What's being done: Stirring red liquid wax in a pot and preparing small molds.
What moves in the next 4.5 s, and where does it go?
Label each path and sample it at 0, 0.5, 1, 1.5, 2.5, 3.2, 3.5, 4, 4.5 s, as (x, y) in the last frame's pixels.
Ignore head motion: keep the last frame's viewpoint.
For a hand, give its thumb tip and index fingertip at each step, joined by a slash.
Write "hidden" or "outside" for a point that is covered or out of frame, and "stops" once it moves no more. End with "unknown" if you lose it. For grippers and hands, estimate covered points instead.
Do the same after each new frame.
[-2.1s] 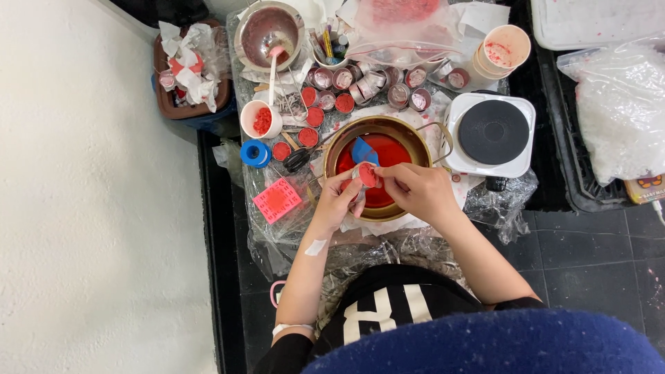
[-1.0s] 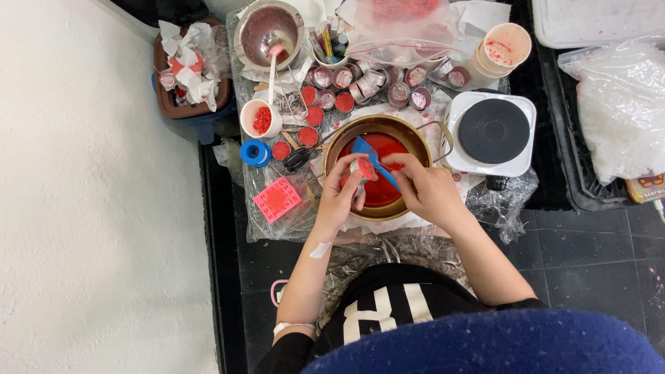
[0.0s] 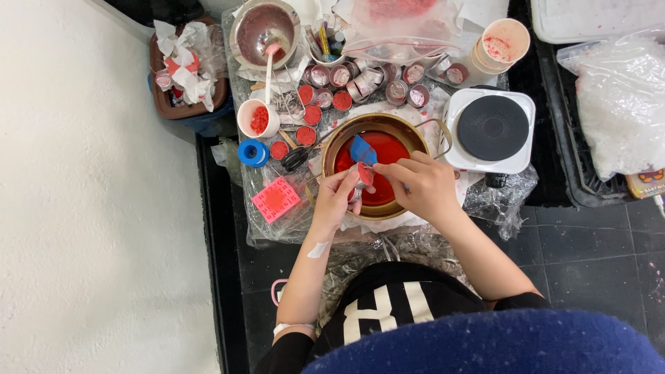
left hand: (353, 172)/(369, 172) (360, 175)/(366, 169) (356, 171)/(365, 176) (359, 175)/(367, 160) (348, 166)/(361, 154) (351, 169)/(368, 160) (351, 169)/(371, 162) (348, 167)/(373, 168) (355, 168)/(372, 161)
right hand: (390, 173)/(377, 168) (391, 174)/(382, 170) (391, 175)/(379, 171) (394, 170)/(384, 165) (399, 170)/(375, 144) (388, 169)/(382, 167) stops

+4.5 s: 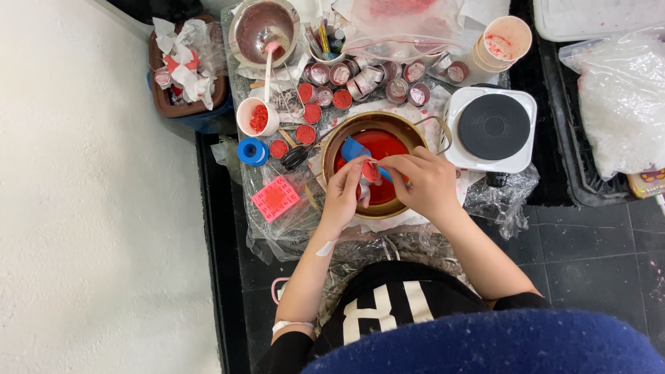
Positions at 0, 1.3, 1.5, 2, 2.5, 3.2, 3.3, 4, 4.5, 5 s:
small metal tealight cup of red wax: (369, 172) (340, 184) (340, 183) (351, 191) (355, 197) (362, 196) (363, 197) (360, 202) (356, 202) (350, 191)
small metal tealight cup of red wax: (362, 192) (360, 164) (359, 163) (361, 168) (364, 174) (368, 174) (369, 174) (371, 181) (367, 183) (357, 169)
left hand: (355, 166)/(372, 159) (359, 177)/(354, 151) (357, 174)/(350, 145) (350, 171)/(365, 158) (355, 174)/(372, 166) (359, 177)/(363, 165) (361, 179)/(363, 166) (356, 180)/(368, 173) (350, 174)/(368, 173) (336, 159)/(367, 161)
right hand: (390, 167)/(383, 163) (392, 165)/(372, 142) (391, 164)/(380, 143) (380, 167)/(378, 160) (385, 169)/(380, 164) (388, 168)/(385, 160) (390, 168)/(387, 160) (387, 172)/(385, 165) (384, 176)/(382, 169) (404, 176)/(367, 156)

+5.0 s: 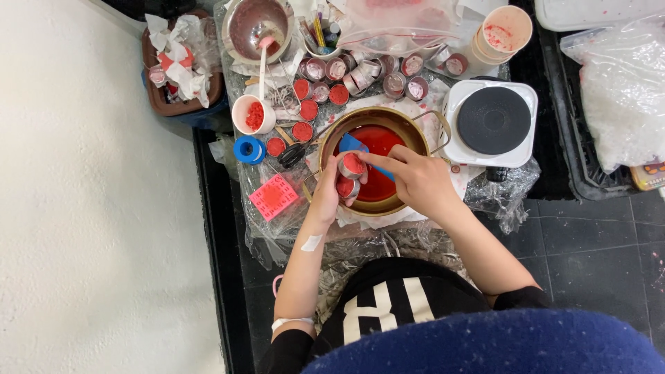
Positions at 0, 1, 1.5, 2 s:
small metal tealight cup of red wax: (346, 187) (343, 183) (354, 191) (360, 195)
short white candle wick: hidden (379, 169) (370, 161) (385, 140)
left hand: (331, 156)/(362, 157) (366, 180)/(365, 149) (350, 168)/(365, 160) (349, 165)/(372, 175)
right hand: (400, 171)/(362, 152) (392, 171)/(384, 163) (383, 165)/(377, 157) (402, 145)/(397, 141)

